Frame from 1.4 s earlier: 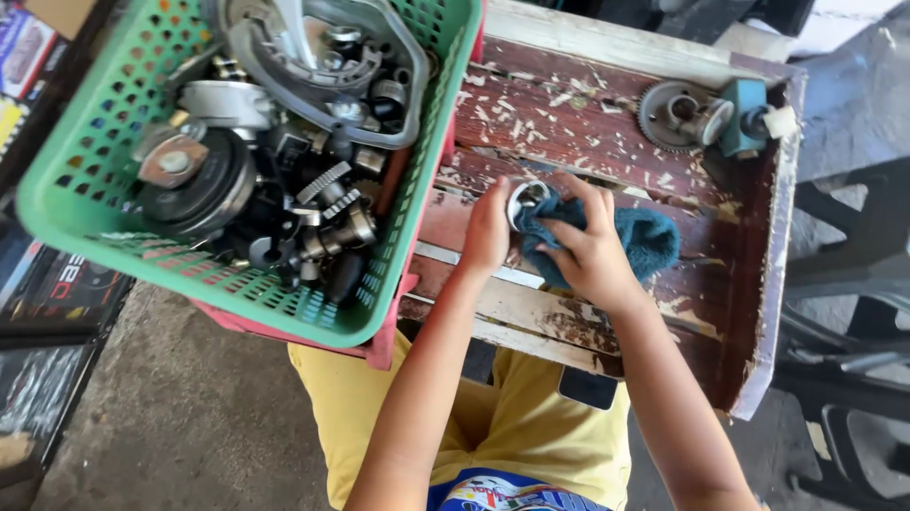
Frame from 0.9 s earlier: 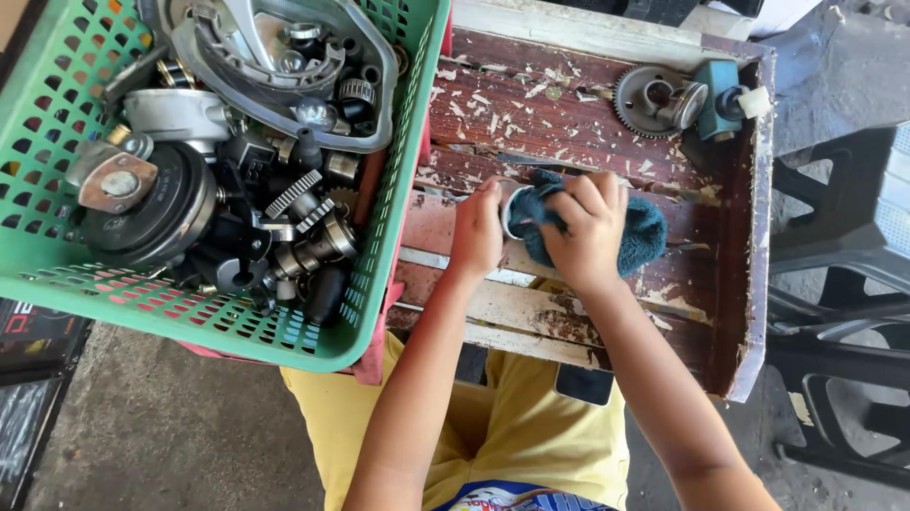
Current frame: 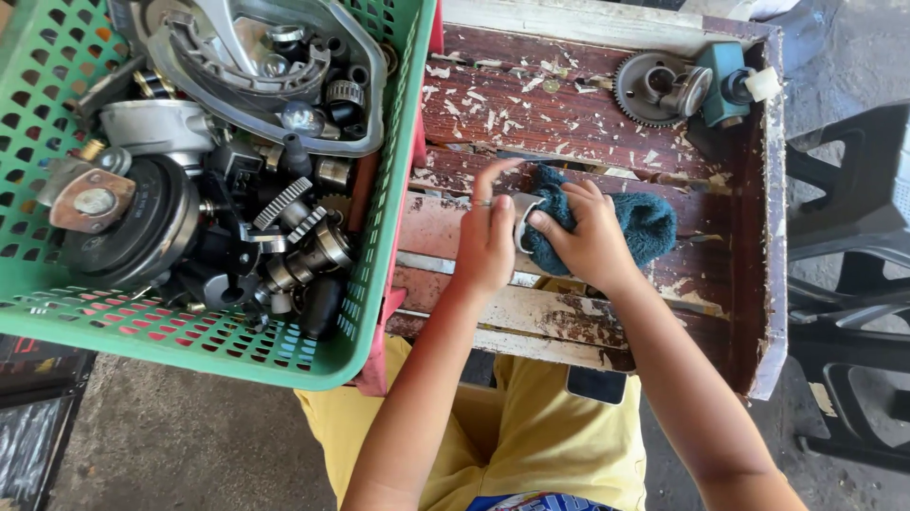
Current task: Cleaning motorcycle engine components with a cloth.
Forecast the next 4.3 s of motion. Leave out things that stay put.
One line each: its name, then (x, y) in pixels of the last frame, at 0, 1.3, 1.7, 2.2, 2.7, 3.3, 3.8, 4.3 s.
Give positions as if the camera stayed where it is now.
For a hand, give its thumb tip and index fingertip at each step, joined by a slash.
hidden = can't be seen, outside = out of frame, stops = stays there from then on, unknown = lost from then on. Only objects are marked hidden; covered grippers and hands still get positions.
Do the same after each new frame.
silver metal piston: (525, 223) (489, 189) (510, 200) (513, 191) (536, 216) (457, 407) (320, 67) hidden
dark teal cloth: (614, 224) (595, 216) (603, 218) (592, 210) (599, 207) (586, 215) (589, 217) (614, 231)
left hand: (503, 199)/(510, 163) (451, 184)/(501, 202) (472, 174)/(510, 215) (479, 177)/(520, 184) (526, 205)/(533, 199) (461, 461)/(482, 322) (236, 106)/(339, 45) outside
right hand: (527, 215)/(550, 216) (521, 221)/(536, 200) (508, 242)/(524, 205) (571, 200)/(566, 199) (640, 157)/(618, 192) (603, 170)/(595, 195) (594, 176)/(599, 206) (554, 207)/(565, 204)

